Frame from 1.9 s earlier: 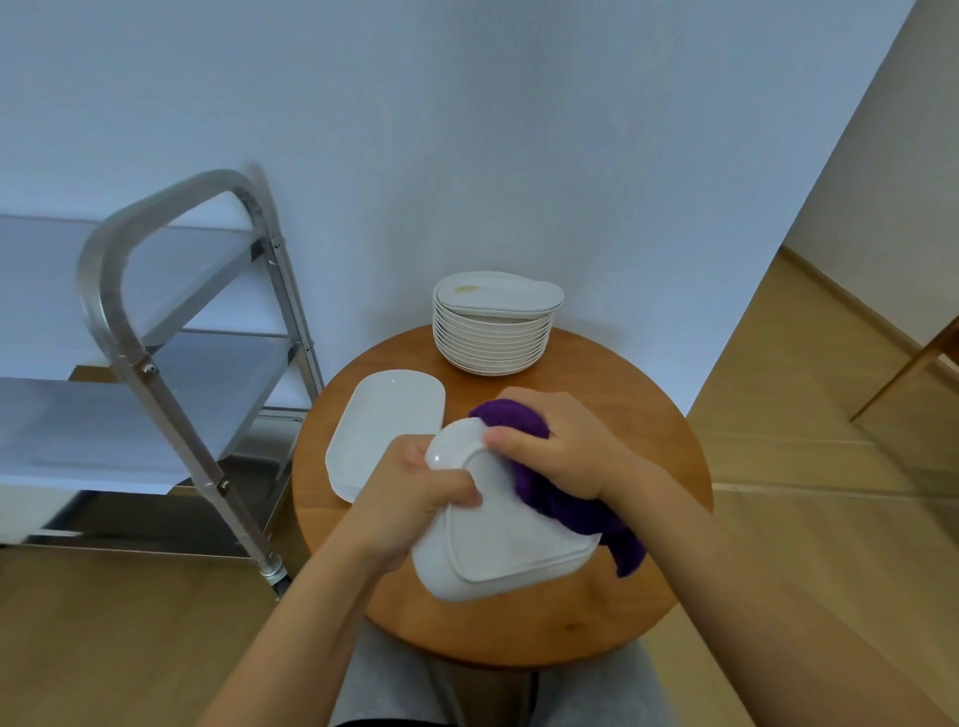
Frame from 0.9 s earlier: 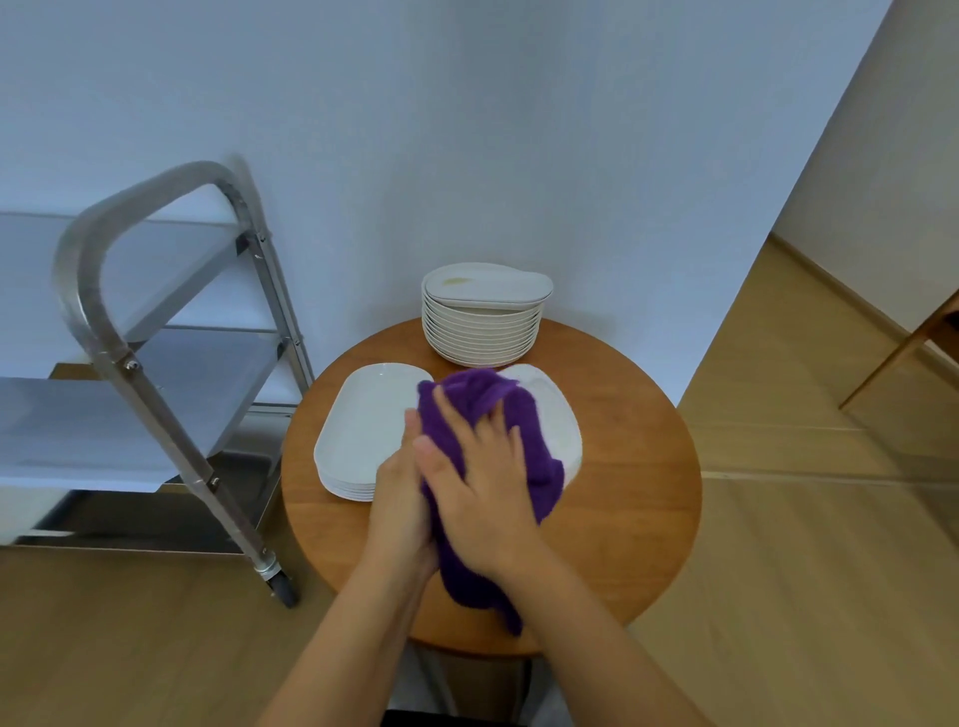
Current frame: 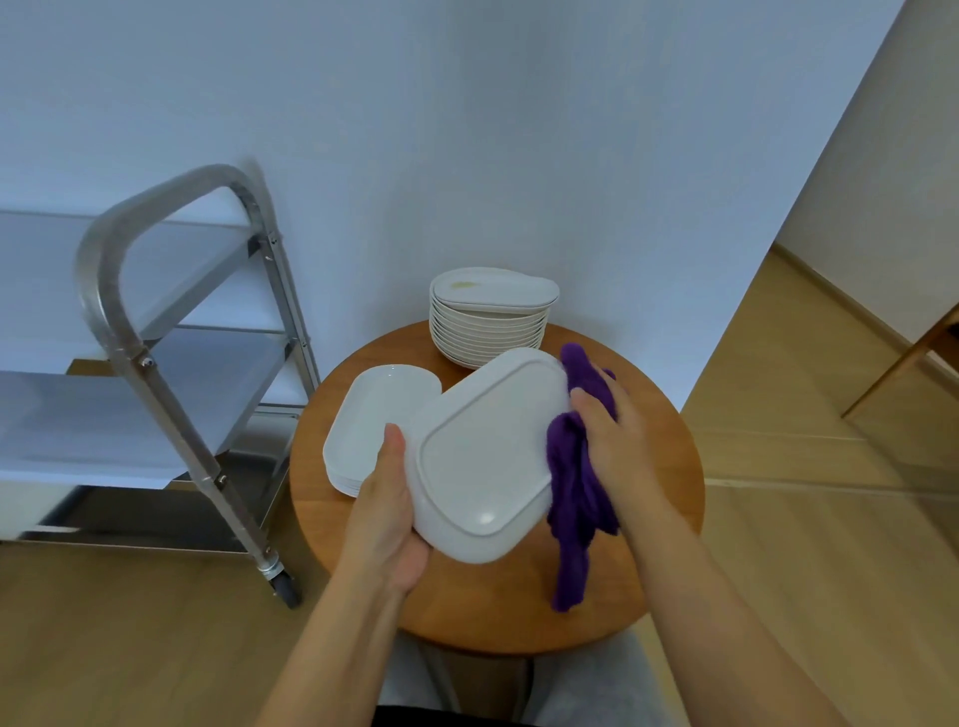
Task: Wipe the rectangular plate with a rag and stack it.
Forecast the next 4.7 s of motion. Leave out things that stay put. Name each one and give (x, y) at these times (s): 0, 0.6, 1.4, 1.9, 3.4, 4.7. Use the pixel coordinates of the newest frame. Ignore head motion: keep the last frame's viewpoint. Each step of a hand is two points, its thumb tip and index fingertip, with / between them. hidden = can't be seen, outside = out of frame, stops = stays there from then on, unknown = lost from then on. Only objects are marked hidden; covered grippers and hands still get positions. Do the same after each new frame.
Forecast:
purple rag: (577, 472) (553, 508) (528, 500) (540, 547) (528, 499) (549, 405)
white rectangular plate: (489, 454) (525, 389) (494, 451) (384, 413) (387, 422) (387, 422)
left hand: (396, 424)/(420, 414) (425, 415)/(410, 419) (422, 434)/(451, 417) (306, 395)/(341, 384) (449, 407)/(467, 450) (505, 296)/(507, 303)
right hand: (570, 390)/(572, 360) (530, 422)/(558, 399) (429, 452)/(449, 393) (531, 449)/(556, 402) (511, 390)/(525, 374) (567, 315)/(547, 337)

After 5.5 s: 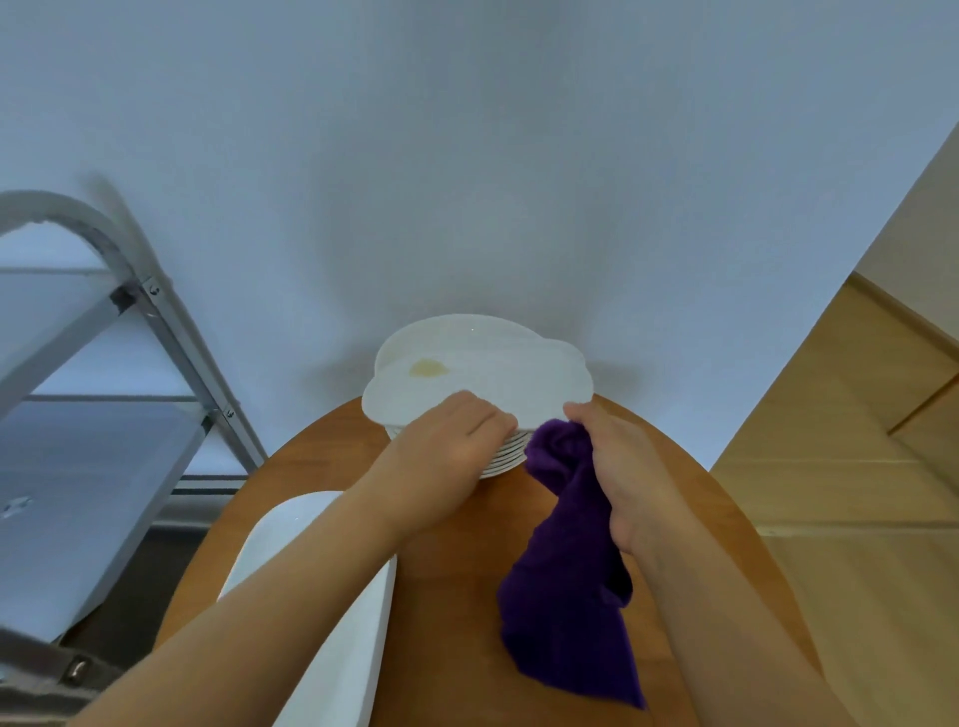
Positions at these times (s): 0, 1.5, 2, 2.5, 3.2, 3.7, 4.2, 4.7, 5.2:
purple rag: (569, 570) outside outside outside outside outside outside outside outside
white rectangular plate: (479, 384) outside outside outside outside outside outside outside outside
left hand: (490, 450)/(503, 427) outside outside outside outside outside outside outside outside
right hand: (553, 407)/(542, 434) outside outside outside outside outside outside outside outside

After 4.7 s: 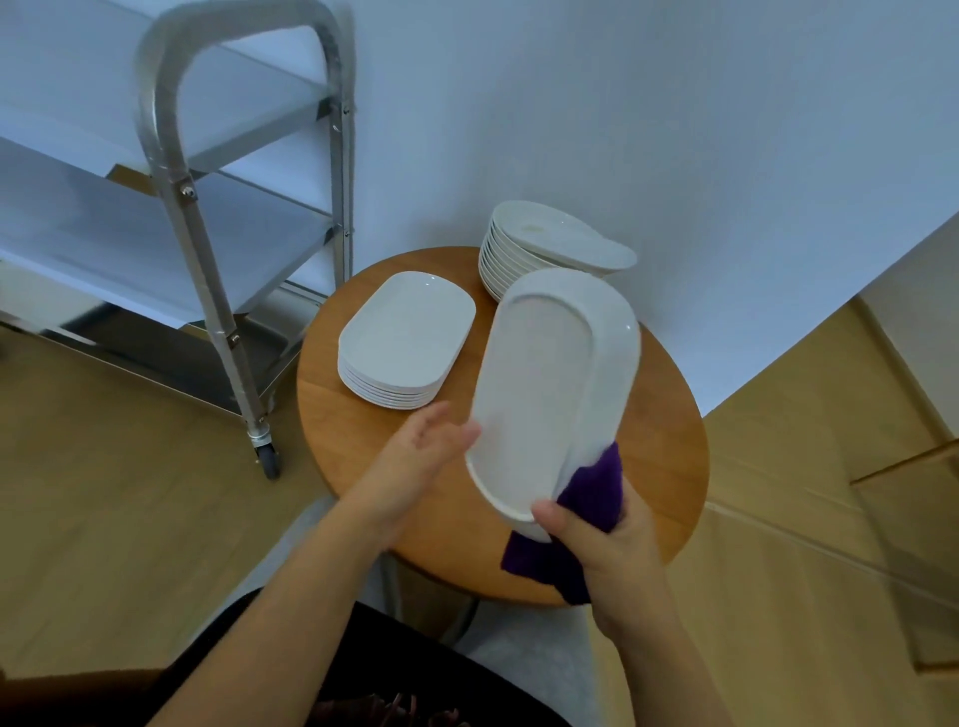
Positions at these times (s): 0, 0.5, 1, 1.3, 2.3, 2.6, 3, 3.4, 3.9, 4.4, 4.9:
purple rag: (577, 517) (613, 503) (515, 436) (566, 446) (581, 450) (570, 473) (585, 490) (582, 502) (587, 456) (515, 428) (589, 512)
white rectangular plate: (551, 393) (499, 408) (505, 497) (506, 498) (535, 391) (530, 380) (498, 431) (517, 398) (531, 445) (500, 412) (531, 414)
left hand: (486, 411)/(465, 400) (476, 443)/(468, 378) (494, 444)/(513, 428) (493, 469)/(522, 440) (491, 422)/(492, 360) (518, 408)/(492, 370) (495, 347)/(489, 349) (502, 368)/(498, 346) (469, 373)/(495, 379) (460, 347)/(479, 368) (567, 512)/(566, 440)
right hand: (520, 510)/(546, 460) (610, 452)/(615, 452) (484, 483)/(491, 402) (537, 477)/(531, 439) (573, 404)/(570, 400) (547, 428)/(549, 431) (550, 444)/(544, 441) (575, 449)/(571, 457) (581, 403)/(611, 398) (485, 421)/(500, 399) (571, 455)/(555, 431)

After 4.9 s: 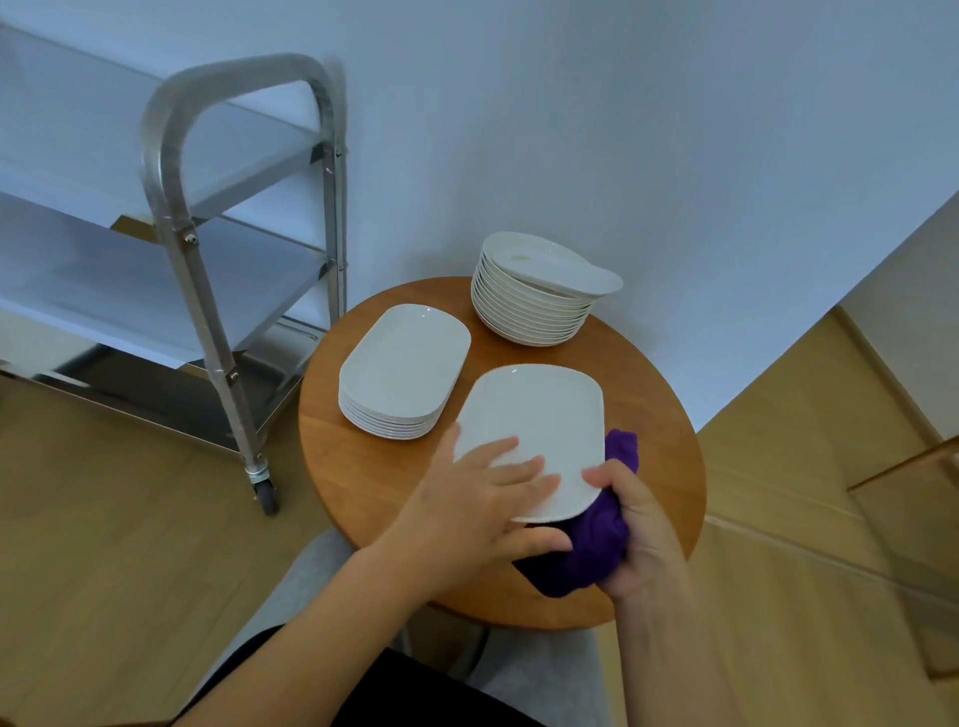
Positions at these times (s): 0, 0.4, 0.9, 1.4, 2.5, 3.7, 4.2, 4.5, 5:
purple rag: (592, 532) (609, 493) (490, 420) (468, 443) (493, 389) (639, 379) (638, 499) (658, 460) (578, 449)
white rectangular plate: (530, 439) (501, 447) (500, 465) (437, 402) (415, 359) (404, 356) stops
white rectangular plate: (554, 268) (554, 268) (554, 268) (554, 268) (554, 268) (581, 289) (535, 402) (506, 443) (505, 488)
left hand: (571, 533)/(565, 462) (453, 412)/(462, 399) (425, 428)/(450, 409) (364, 371)/(374, 360) (355, 342)/(353, 323) (477, 268)/(487, 297) (454, 342)/(481, 360) (415, 382)/(456, 396) (434, 429)/(463, 439)
right hand: (572, 477)/(554, 455) (612, 432)/(603, 452) (468, 430)/(457, 404) (460, 446)/(462, 460) (496, 357)/(488, 360) (632, 339)/(635, 350) (615, 440)/(623, 463) (712, 395)/(695, 404) (530, 443)/(594, 394)

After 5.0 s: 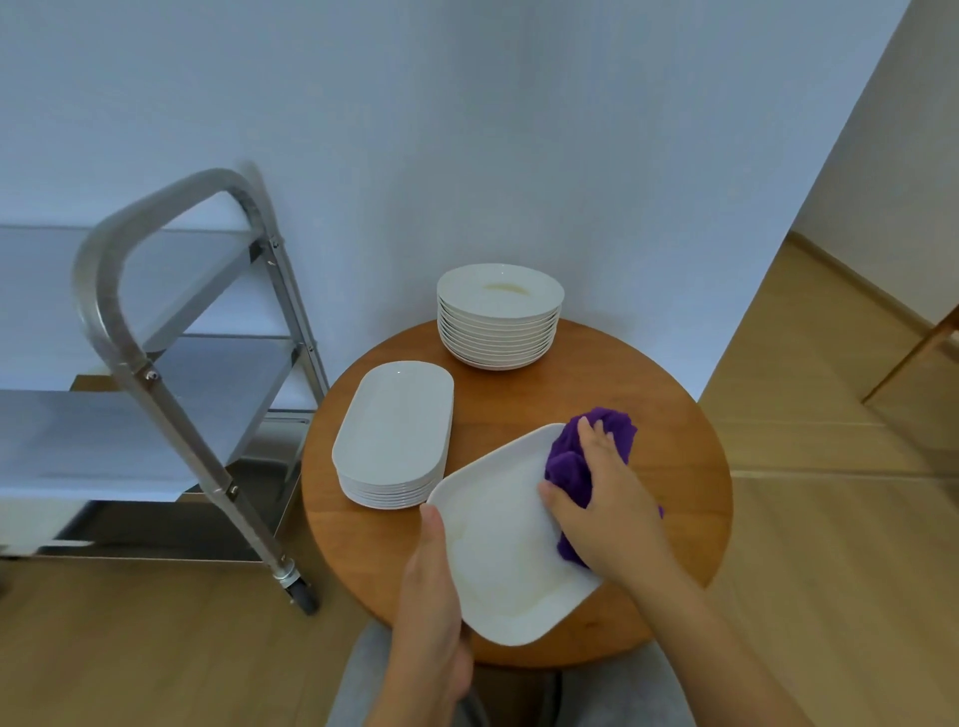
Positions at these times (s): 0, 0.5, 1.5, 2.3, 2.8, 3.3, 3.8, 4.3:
purple rag: (584, 465) (465, 512) (603, 445) (506, 467) (647, 569) (512, 447) (583, 469) (637, 464)
white rectangular plate: (524, 532) (545, 508) (521, 518) (529, 467) (530, 496) (537, 540) (524, 504) (501, 456)
left hand: (437, 497)/(470, 493) (421, 498)/(464, 496) (423, 480)/(455, 469) (427, 443)/(493, 447) (463, 535)/(469, 485) (511, 513)/(521, 476) (484, 516)/(493, 446) (451, 470)/(438, 404)
right hand: (537, 474)/(583, 406) (441, 594)/(418, 491) (596, 504)/(601, 435) (484, 526)/(490, 440) (628, 516)/(601, 464) (492, 517)/(498, 362) (552, 499)/(523, 419) (611, 469)/(596, 398)

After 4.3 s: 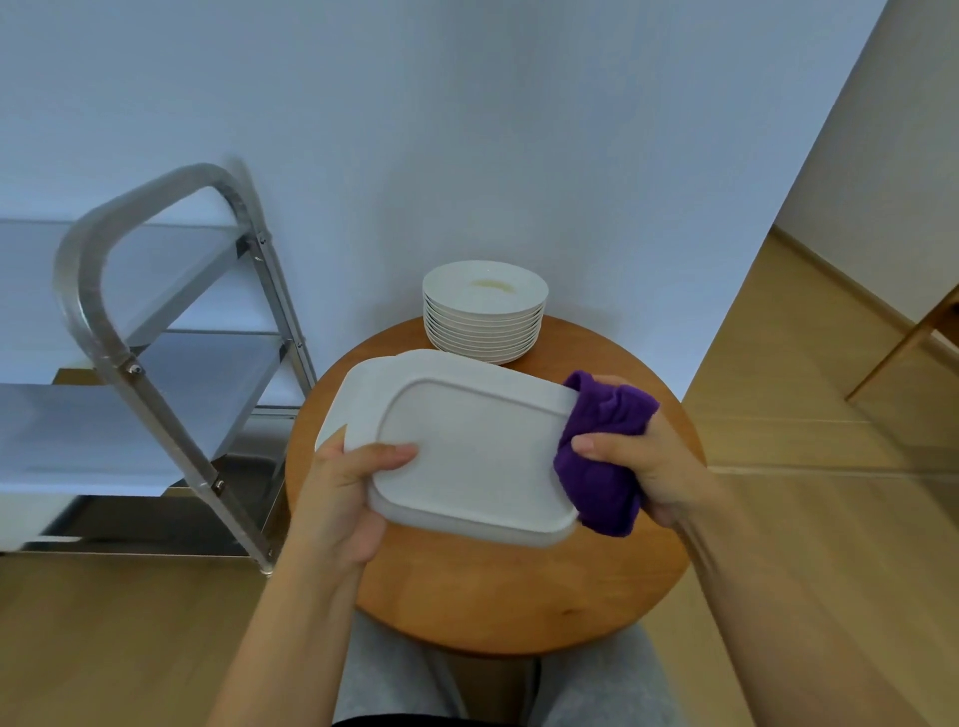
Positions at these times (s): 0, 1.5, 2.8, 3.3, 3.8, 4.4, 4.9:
purple rag: (604, 454) (562, 496) (548, 489) (590, 520) (584, 506) (508, 461) (509, 462)
white rectangular plate: (472, 447) (479, 440) (453, 452) (483, 476) (480, 463) (381, 432) (387, 427)
left hand: (423, 459)/(414, 397) (464, 416)/(467, 391) (382, 412)/(422, 404) (529, 533)/(511, 488) (373, 472)/(375, 490) (339, 467)/(337, 470) (380, 453)/(392, 478)
right hand: (578, 459)/(568, 391) (530, 467)/(548, 441) (538, 483)/(556, 422) (552, 468)/(565, 457) (553, 460)/(559, 450) (492, 424)/(498, 422) (493, 434)/(502, 427)

